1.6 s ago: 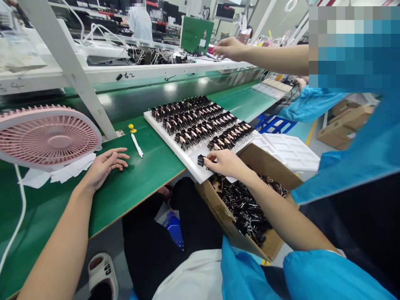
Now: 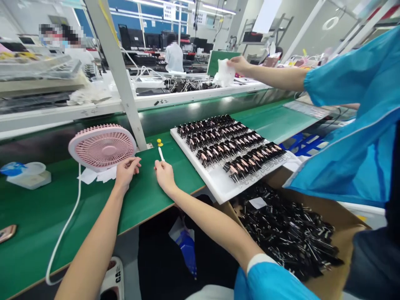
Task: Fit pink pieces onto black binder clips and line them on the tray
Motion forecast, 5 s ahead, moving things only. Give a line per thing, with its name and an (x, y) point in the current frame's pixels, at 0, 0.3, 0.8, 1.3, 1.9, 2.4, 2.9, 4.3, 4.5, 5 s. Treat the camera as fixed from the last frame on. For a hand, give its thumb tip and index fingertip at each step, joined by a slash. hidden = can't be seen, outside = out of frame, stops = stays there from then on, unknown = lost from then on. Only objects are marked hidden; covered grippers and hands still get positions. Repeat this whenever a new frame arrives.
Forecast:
left hand: (140, 158)/(141, 160) (143, 159)/(143, 165) (150, 149)/(148, 161) (154, 153)/(143, 165) (154, 154)/(146, 166) (154, 154)/(147, 167) (158, 160)/(152, 167) (160, 164)/(153, 167) stops

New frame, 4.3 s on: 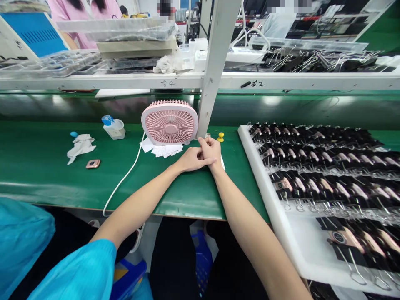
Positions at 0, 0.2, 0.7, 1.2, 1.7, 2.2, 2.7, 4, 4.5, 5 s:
pink watch-case piece: (93, 164) (93, 164) (93, 164) (93, 164) (93, 164) (93, 164) (93, 164) (87, 167) (139, 165) (198, 163)
left hand: (216, 161)/(205, 160) (216, 161)/(204, 160) (217, 162)/(204, 160) (217, 162)/(203, 161) (215, 161)/(203, 160) (214, 161)/(206, 161) (215, 161)/(206, 161) (97, 164)/(86, 168) unknown
right hand: (198, 136)/(205, 147) (198, 136)/(204, 147) (198, 137)/(204, 147) (198, 137)/(204, 148) (198, 137)/(204, 148) (198, 137)/(204, 148) (198, 137)/(204, 148) (199, 142)/(201, 152) (202, 259)/(208, 255) unknown

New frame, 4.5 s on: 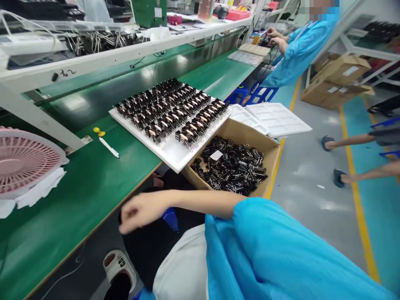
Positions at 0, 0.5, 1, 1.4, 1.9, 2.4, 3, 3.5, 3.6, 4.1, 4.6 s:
pink watch-case piece: outside (78, 177) (95, 158) (93, 162) (90, 167) (83, 166) (92, 169) (90, 171) (93, 169) (90, 160) (90, 162)
black binder clip: hidden hidden (209, 163) (218, 158) (145, 179) (105, 165) (105, 165) (104, 168) (105, 166) (94, 169) (90, 171)

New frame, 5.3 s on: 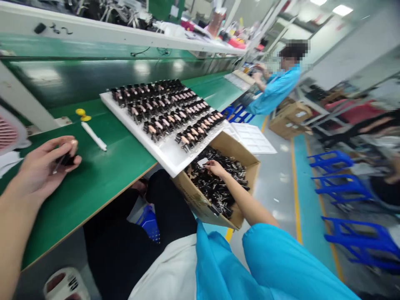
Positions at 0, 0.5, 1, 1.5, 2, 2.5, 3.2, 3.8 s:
pink watch-case piece: (71, 148) (72, 149) (73, 150) (73, 151) (79, 151) (81, 151) (67, 154) (171, 147)
black binder clip: (66, 159) (67, 161) (69, 164) (70, 166) (75, 164) (77, 164) (60, 162) (164, 140)
black binder clip: (206, 166) (225, 150) (105, 147) (91, 139) (87, 140) (88, 142) (76, 149) (171, 158)
right hand: (206, 166)/(206, 164) (225, 155)/(221, 141) (99, 136)/(101, 143) (83, 123)/(94, 133) (85, 125)/(94, 130) (84, 125)/(94, 133) (78, 133)/(90, 137) (167, 156)/(170, 152)

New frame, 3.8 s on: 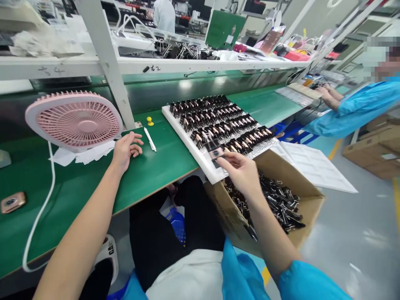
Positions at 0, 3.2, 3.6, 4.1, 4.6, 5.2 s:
pink watch-case piece: (13, 202) (31, 172) (138, 143) (139, 147) (143, 151) (143, 151)
black binder clip: hidden (285, 165) (157, 154) (153, 150) (153, 153) (150, 152)
left hand: (135, 131)/(141, 137) (49, 172)/(26, 168) (142, 143)/(137, 138) (141, 145)/(139, 143) (145, 149)/(143, 146) (147, 150)/(143, 144)
right hand: (215, 160)/(215, 157) (295, 156)/(279, 175) (159, 150)/(163, 158) (156, 149)/(155, 150) (155, 151)/(153, 153) (155, 152)/(151, 151)

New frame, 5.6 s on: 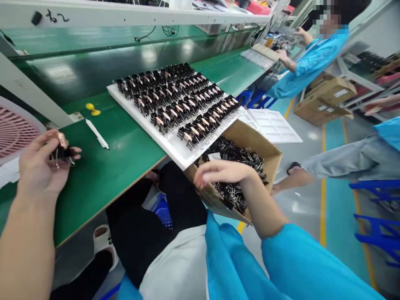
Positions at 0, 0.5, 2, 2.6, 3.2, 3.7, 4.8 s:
pink watch-case piece: (60, 139) (73, 145) hidden (80, 157) (86, 156) (93, 159) (84, 161)
black binder clip: (62, 152) (73, 158) hidden (72, 168) (75, 169) (82, 169) (69, 168)
black binder clip: hidden hidden (107, 151) (105, 157) (100, 145) (104, 154) (93, 158)
left hand: (70, 140)/(61, 136) (83, 143)/(72, 140) (90, 152)/(87, 147) (83, 156)/(84, 150) (84, 155)/(90, 150) (93, 159)/(98, 152) (83, 161)/(88, 151)
right hand: (200, 175)/(195, 179) (205, 163)/(211, 162) (111, 151)/(118, 150) (104, 145)/(114, 150) (102, 149)/(110, 143) (96, 150)/(102, 146) (95, 155)/(106, 157)

